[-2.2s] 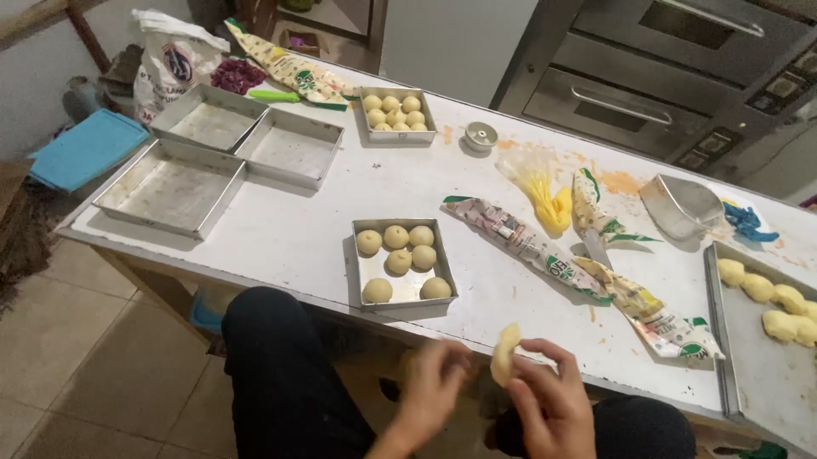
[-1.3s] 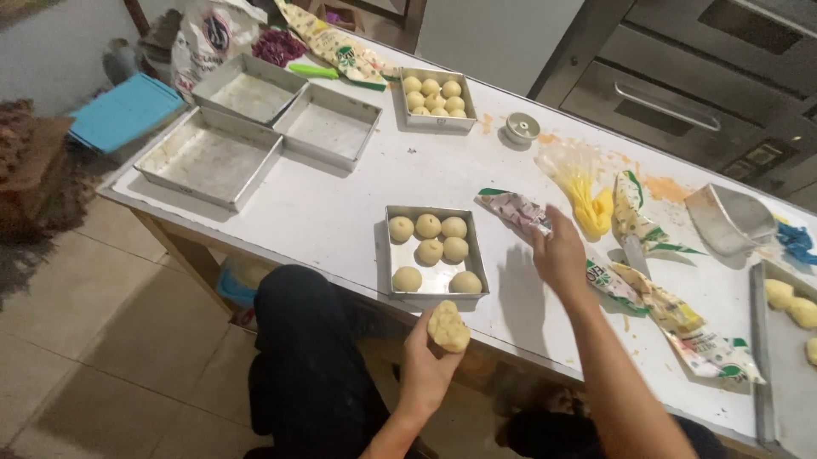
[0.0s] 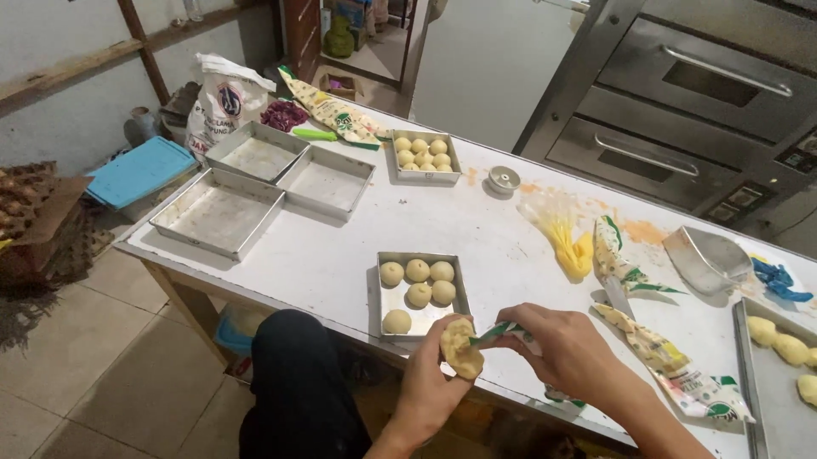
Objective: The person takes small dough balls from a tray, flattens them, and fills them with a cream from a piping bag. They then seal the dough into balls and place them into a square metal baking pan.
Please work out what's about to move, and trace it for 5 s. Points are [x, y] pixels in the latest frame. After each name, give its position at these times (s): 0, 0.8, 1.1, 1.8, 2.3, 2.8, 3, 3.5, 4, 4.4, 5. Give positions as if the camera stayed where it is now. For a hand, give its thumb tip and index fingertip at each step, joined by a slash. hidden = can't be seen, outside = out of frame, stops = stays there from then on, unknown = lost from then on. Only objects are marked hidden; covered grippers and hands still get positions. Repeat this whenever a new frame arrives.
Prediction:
pale yellow dough ball: [461, 348] [451, 344] [461, 359] [470, 382] [476, 379] [479, 374] [478, 379] [488, 375] [465, 392] [457, 404] [459, 402]
pink and white piping bag with green tip: [543, 357] [598, 337] [594, 329] stops
left hand: [478, 362]/[470, 321] [481, 366]/[461, 323] [490, 374]/[476, 342] [480, 389]/[486, 365] [465, 396]/[485, 339] [467, 386]/[464, 356] [472, 386]/[470, 368] [464, 402]/[481, 372] [464, 400]/[456, 371] [461, 400]/[459, 390] [471, 401]/[467, 385]
right hand: [500, 343]/[499, 323] [503, 332]/[511, 288] [488, 365]/[495, 362] [496, 389]/[490, 372] [480, 380]/[487, 348] [501, 376]/[498, 375] [500, 378]/[497, 375] [495, 392]/[492, 385] [475, 407]/[479, 406] [475, 428]/[466, 407] [469, 447]/[466, 399]

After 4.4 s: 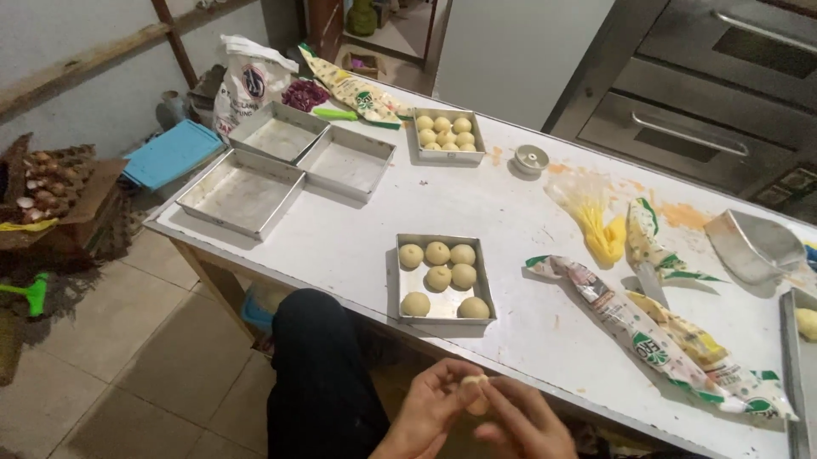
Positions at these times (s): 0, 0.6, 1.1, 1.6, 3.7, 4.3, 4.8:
pale yellow dough ball: [475, 391] [477, 390] [481, 385] [485, 390] [411, 278] stops
pale yellow dough ball: outside outside outside outside outside outside [635, 368]
left hand: [479, 388]/[477, 378] [489, 390]/[485, 373] [487, 378]/[487, 369] [496, 402]/[500, 382] [369, 301]/[375, 282] [433, 336]/[437, 322] [519, 377]/[534, 372]
right hand: [493, 417]/[484, 395] [486, 436]/[484, 387] [492, 419]/[495, 381] [496, 424]/[496, 395] outside outside [662, 383]/[693, 342]

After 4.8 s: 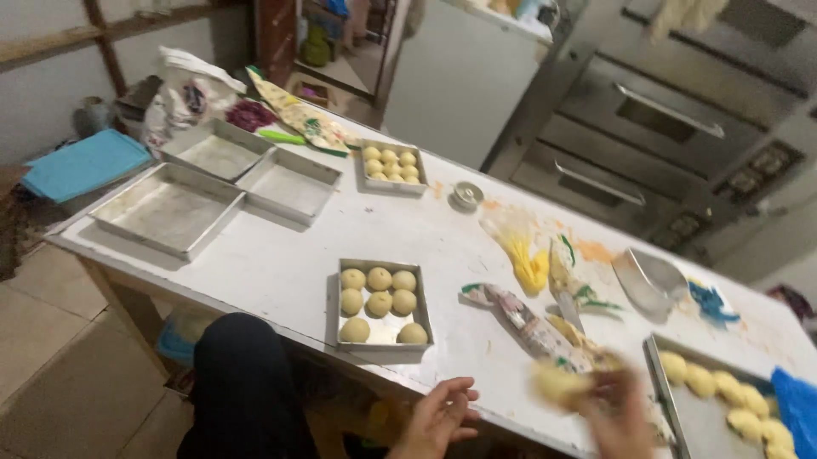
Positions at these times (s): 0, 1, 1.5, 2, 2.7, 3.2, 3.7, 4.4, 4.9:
pink and white piping bag with green tip: [530, 326] [530, 326] [530, 326] [530, 326] [530, 326] [547, 341] [532, 350] [509, 375] [524, 363]
pale yellow dough ball: [559, 382] [419, 424] [417, 436] [425, 441] [415, 396] [393, 402] [407, 375] [416, 371] [412, 364]
left hand: [459, 393]/[473, 389] [394, 375]/[402, 389] [392, 370]/[404, 418] [401, 370]/[418, 410] [433, 420]/[414, 387] [418, 407]/[404, 378] [431, 392]/[413, 355] [438, 381]/[427, 349] [442, 382]/[422, 342]
right hand: [581, 396]/[605, 358] [434, 429]/[442, 401] [430, 441]/[424, 423] unknown

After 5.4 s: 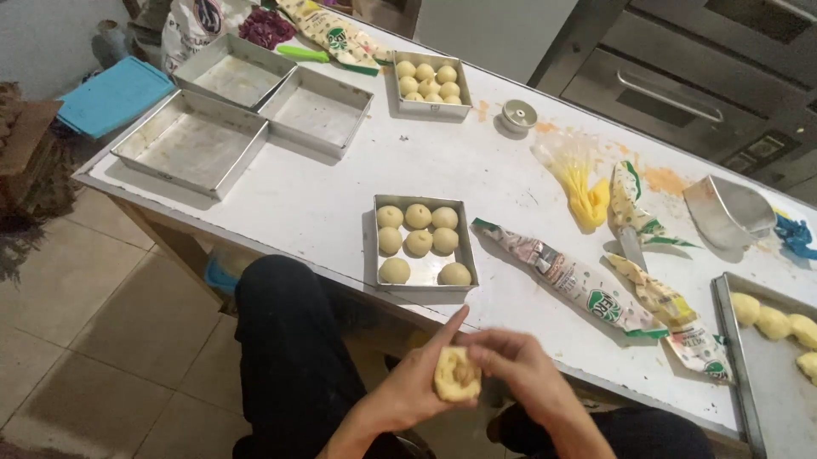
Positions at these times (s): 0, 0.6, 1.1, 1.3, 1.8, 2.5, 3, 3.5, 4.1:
pale yellow dough ball: [457, 374] [463, 375] [455, 377] [457, 377] [453, 395] [458, 395] [445, 386] [439, 405] [438, 393]
left hand: [479, 403]/[466, 305] [449, 371]/[458, 361] [419, 362]/[437, 364] [449, 380]/[450, 365] [452, 400]/[452, 375] [453, 407]/[465, 382] [450, 401]/[446, 377] [452, 408]/[448, 371] [441, 394]/[452, 371]
right hand: [469, 351]/[459, 344] [488, 379]/[478, 374] [459, 411]/[475, 378] [452, 410]/[467, 376] [470, 398]/[461, 397] [471, 391]/[498, 361] [456, 408]/[493, 369] [448, 415]/[445, 391] [449, 398]/[452, 385]

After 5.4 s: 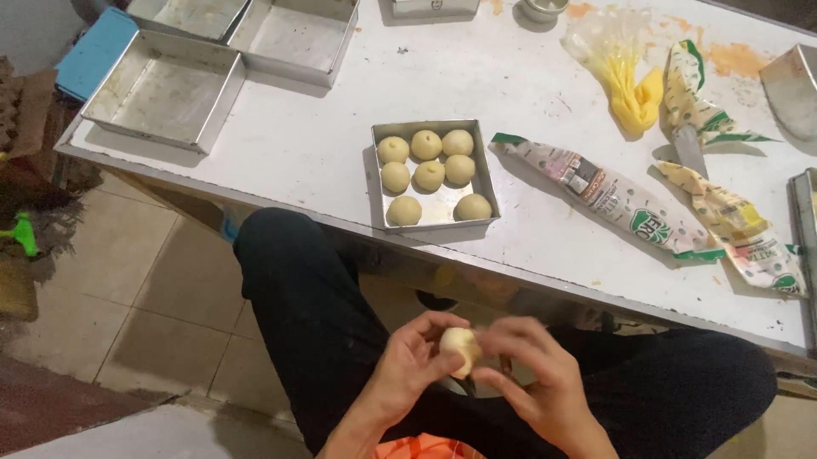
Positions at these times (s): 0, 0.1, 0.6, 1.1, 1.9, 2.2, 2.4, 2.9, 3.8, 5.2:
pink and white piping bag with green tip: [605, 194] [605, 194] [605, 194] [605, 194] [605, 194] [605, 194] [605, 194] [611, 187] [558, 214] [586, 195]
pale yellow dough ball: [460, 349] [461, 348] [450, 345] [467, 352] [449, 200] [441, 206] stops
left hand: [463, 353]/[466, 328] [467, 355]/[470, 328] [466, 358]/[471, 323] [472, 366]/[485, 332] [459, 213]/[456, 176] [445, 204]/[440, 202] [433, 204]/[432, 185] [382, 184]/[385, 175] [412, 211]/[431, 201] [406, 201]/[408, 201]
right hand: [481, 370]/[484, 328] [480, 359]/[471, 348] [487, 376]/[485, 326] [488, 359]/[479, 354] [529, 340]/[537, 302] [543, 329]/[545, 293] [567, 245]/[570, 214] [501, 149]/[513, 139] [454, 204]/[456, 204] [464, 166]/[470, 166]

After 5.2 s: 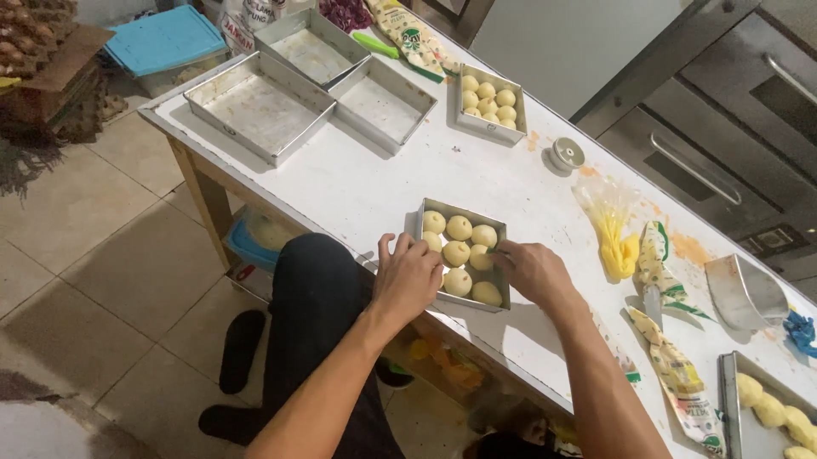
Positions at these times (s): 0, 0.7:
left hand: [440, 267]/[439, 267] [428, 252]/[424, 234]

